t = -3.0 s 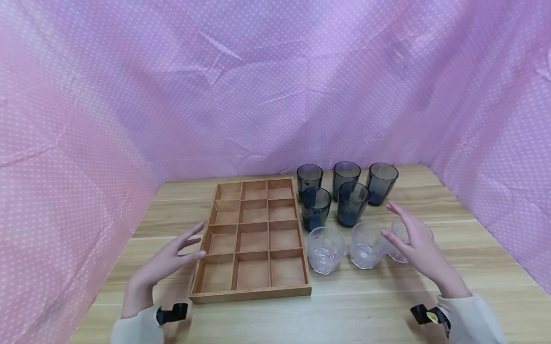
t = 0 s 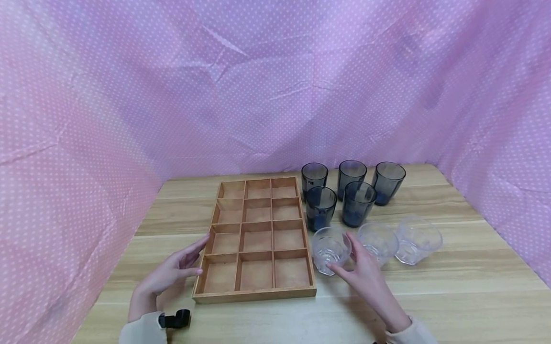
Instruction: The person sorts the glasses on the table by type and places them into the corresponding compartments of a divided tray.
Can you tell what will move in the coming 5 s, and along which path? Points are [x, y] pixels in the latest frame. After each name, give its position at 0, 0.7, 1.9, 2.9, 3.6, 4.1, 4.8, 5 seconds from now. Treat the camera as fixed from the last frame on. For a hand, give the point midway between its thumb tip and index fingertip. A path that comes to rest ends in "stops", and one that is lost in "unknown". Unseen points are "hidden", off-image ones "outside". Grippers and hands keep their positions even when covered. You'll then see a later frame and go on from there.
clear faceted glass: [330, 250] [335, 250] [316, 237] [281, 232] [254, 221] [233, 205] [225, 202] [226, 203]
right hand: [336, 250] [339, 250] [319, 236] [283, 229] [253, 215] [234, 198] [224, 195] [224, 197]

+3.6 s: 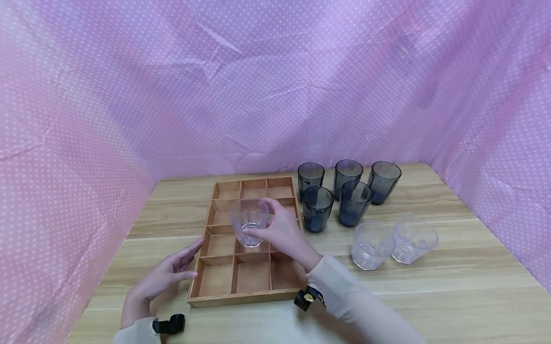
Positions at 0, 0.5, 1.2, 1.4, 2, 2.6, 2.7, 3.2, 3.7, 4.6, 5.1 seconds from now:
clear faceted glass: [250, 223] [228, 206] [220, 203] [220, 205] [220, 205] [220, 203] [221, 203] [220, 206] stops
right hand: [249, 216] [229, 199] [219, 196] [219, 198] [218, 199] [218, 197] [218, 197] [218, 202] [219, 205] [223, 208] [225, 210]

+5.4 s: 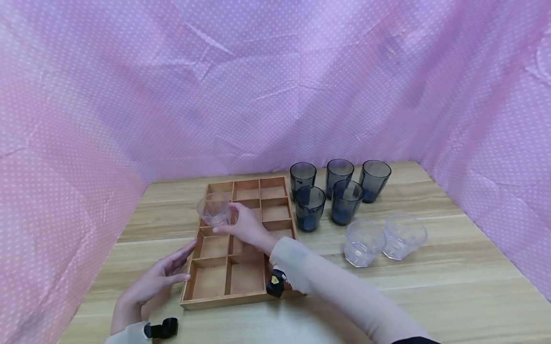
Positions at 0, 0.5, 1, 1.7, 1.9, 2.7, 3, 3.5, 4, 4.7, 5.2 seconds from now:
right hand: [217, 217] [225, 235] [243, 248] [280, 243] [291, 242] [320, 246] [333, 248] [364, 253] [386, 253] [391, 258] [386, 257]

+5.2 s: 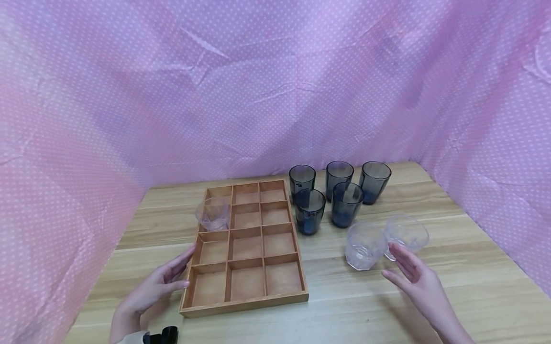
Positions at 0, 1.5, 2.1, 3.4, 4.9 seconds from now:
clear faceted glass: [365, 247] [365, 245] [359, 246] [308, 237] [261, 219]
right hand: [388, 260] [372, 244] [365, 245] [317, 237] [265, 216]

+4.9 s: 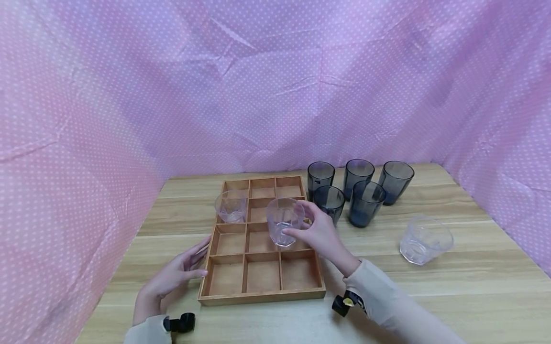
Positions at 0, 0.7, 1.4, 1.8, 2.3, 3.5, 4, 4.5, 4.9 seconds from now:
clear faceted glass: [285, 222] [266, 201] [262, 195] [261, 198] [262, 203] stops
right hand: [287, 217] [267, 195] [262, 188] [261, 194] [262, 201] [275, 203] [290, 210] [310, 216] [328, 219]

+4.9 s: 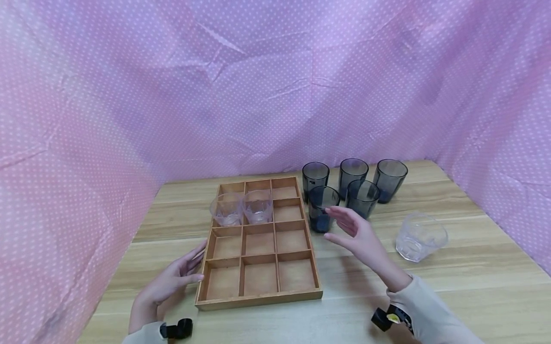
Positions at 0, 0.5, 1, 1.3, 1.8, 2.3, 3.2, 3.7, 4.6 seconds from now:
clear faceted glass: [420, 238] [420, 238] [420, 238] [420, 238] [420, 238] [420, 238] [421, 239] [403, 241] [352, 245]
right hand: [326, 223] [351, 227] [389, 235] [408, 239] [447, 245] [443, 241] [433, 236] [411, 237] [357, 241]

